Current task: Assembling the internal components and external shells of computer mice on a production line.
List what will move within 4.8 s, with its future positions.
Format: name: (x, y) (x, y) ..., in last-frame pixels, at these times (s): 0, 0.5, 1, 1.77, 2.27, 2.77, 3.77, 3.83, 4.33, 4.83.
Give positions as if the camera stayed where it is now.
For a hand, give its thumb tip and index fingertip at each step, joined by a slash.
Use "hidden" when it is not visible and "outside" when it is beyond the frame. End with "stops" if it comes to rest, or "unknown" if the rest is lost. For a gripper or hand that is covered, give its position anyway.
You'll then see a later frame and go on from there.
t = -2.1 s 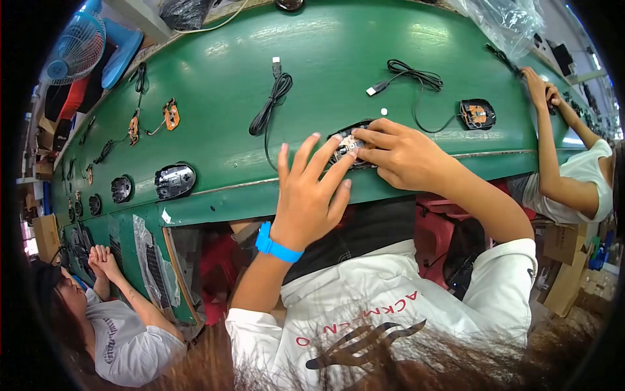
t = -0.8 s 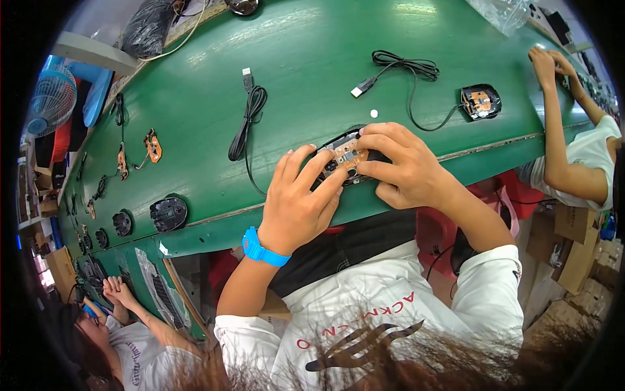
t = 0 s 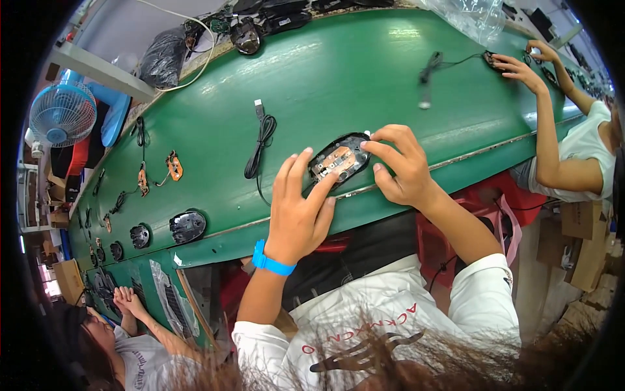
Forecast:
black mouse bottom shell: (340, 160) (391, 145) stops
orange circuit board with USB cable: (337, 163) (359, 155) stops
clear plastic bag of lenses: (471, 18) (471, 18) (471, 18) (451, 3) (446, 2) (432, 7) (452, 15) (441, 15) outside outside
left hand: (327, 197)/(332, 176) (247, 222)/(245, 209) (245, 224)/(239, 217) (255, 224)/(250, 213) unknown
right hand: (379, 164)/(369, 145) (419, 82)/(421, 53) (471, 32)/(476, 29) (439, 26)/(435, 21) (433, 4)/(431, 0) outside outside outside outside (405, 4)/(408, 1)

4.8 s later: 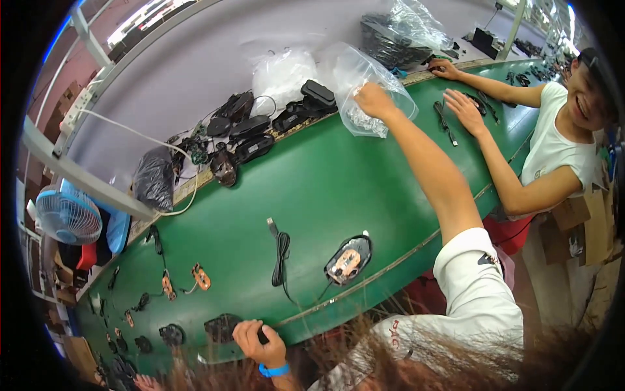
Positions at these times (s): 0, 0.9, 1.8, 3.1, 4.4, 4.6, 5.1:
clear plastic bag of lenses: (371, 90) (369, 87) (355, 87) (349, 96) stops
black mouse bottom shell: (223, 328) (223, 328) (223, 328) (249, 309) (248, 319) (247, 315) (255, 309)
right hand: (354, 97)/(357, 92) (347, 121)/(342, 109) (361, 144)/(359, 140) (347, 180)/(339, 178) (256, 286)/(262, 279) (254, 279)/(259, 270) (340, 188)/(342, 187)

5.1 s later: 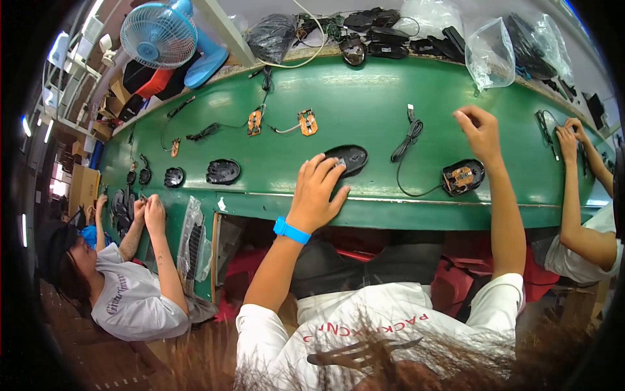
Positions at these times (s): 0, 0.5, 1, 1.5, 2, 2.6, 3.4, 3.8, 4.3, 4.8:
black mouse bottom shell: (343, 161) (355, 155) (351, 164) (351, 164) (351, 164) (351, 164) (351, 164) (351, 164) (351, 164) (377, 179)
orange circuit board with USB cable: (308, 122) (308, 122) (308, 122) (333, 140) (334, 127) (393, 129) (382, 150) (384, 152) (392, 153) (398, 162)
small clear plastic lens: (341, 161) (354, 155) (351, 164) (351, 164) (351, 164) (351, 164) (351, 164) hidden hidden hidden
left hand: (345, 188)/(344, 165) (341, 188)/(344, 166) (299, 130)/(295, 118) (323, 151)/(320, 150) (332, 176)/(320, 156) (351, 148)/(349, 125) (347, 177)/(346, 173) (350, 175)/(347, 173) (354, 174)/(351, 173) (362, 190)/(365, 173)
right hand: (457, 113)/(457, 115) (466, 127)/(466, 130) (465, 127)/(465, 130) (357, 148)/(359, 130) (342, 140)/(348, 129) (408, 142)/(408, 132) (394, 163)/(393, 154) (394, 165)/(393, 156) (397, 163)/(397, 153) (402, 174)/(403, 163)

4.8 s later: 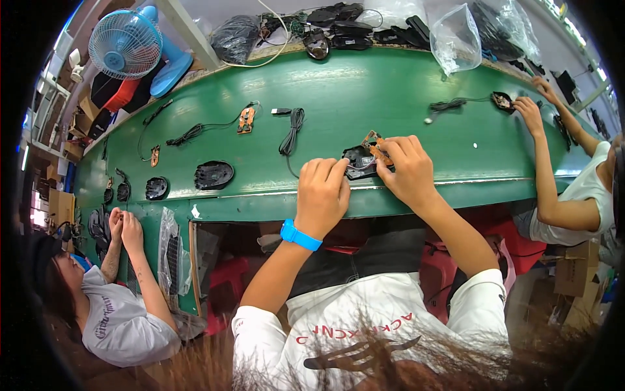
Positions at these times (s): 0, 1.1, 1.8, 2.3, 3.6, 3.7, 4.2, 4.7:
orange circuit board with USB cable: (378, 148) (362, 160) (360, 164) (362, 164) (368, 160) stops
left hand: (345, 179)/(347, 162) (362, 193)/(361, 172) (351, 203)/(356, 178) (351, 188)/(356, 171) (348, 179)/(361, 170) (348, 178)/(361, 171) (355, 179)/(364, 169) (356, 180)/(366, 169)
right hand: (383, 160)/(383, 148) (378, 167)/(369, 161) (385, 175)/(367, 169) (383, 177)/(366, 167) (394, 179)/(380, 165) (391, 179)/(376, 167) (392, 171)/(380, 165) (401, 173)/(383, 164)

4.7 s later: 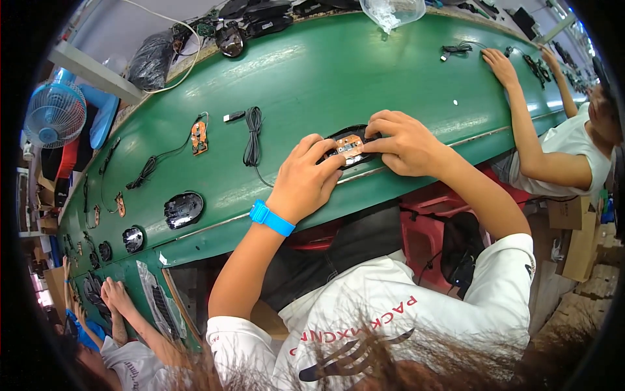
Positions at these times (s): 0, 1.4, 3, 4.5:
clear plastic bag of lenses: (393, 13) (393, 13) outside outside
black mouse bottom shell: (350, 147) (355, 127) stops
orange circuit board with USB cable: (349, 148) (350, 128) stops
black mouse bottom shell: (184, 209) (184, 209) (184, 209) (216, 198)
left hand: (337, 173)/(344, 159) (322, 167)/(330, 144) unknown
right hand: (385, 152)/(362, 147) (405, 108)/(396, 93) (380, 33)/(379, 31) (238, 186)/(227, 190)

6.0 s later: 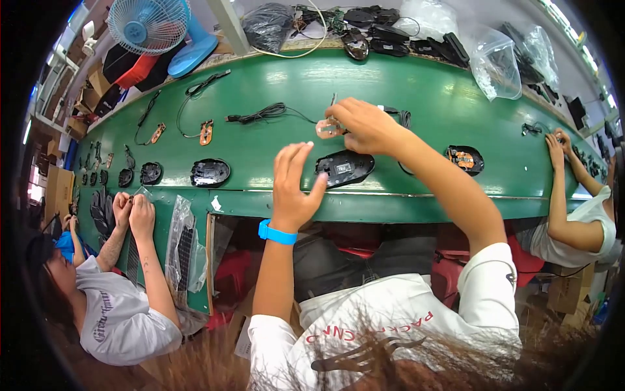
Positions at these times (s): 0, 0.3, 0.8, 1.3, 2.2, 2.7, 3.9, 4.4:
orange circuit board with USB cable: (330, 127) (334, 145) (345, 124) (363, 122) (356, 159) (349, 165) (357, 166) (352, 168)
left hand: (326, 177)/(315, 141) (330, 154)/(327, 118) (340, 148)/(325, 121) (325, 163)/(325, 134) (315, 177)/(313, 174) (315, 177)/(315, 174) (340, 202)/(345, 180) (342, 203)/(345, 181)
right hand: (346, 135)/(335, 112) (363, 149)/(333, 141) (345, 149)/(349, 132) (361, 145)/(367, 130) (369, 177)/(364, 168) (363, 182)/(358, 174) (376, 176)/(366, 166) (374, 178)/(362, 168)

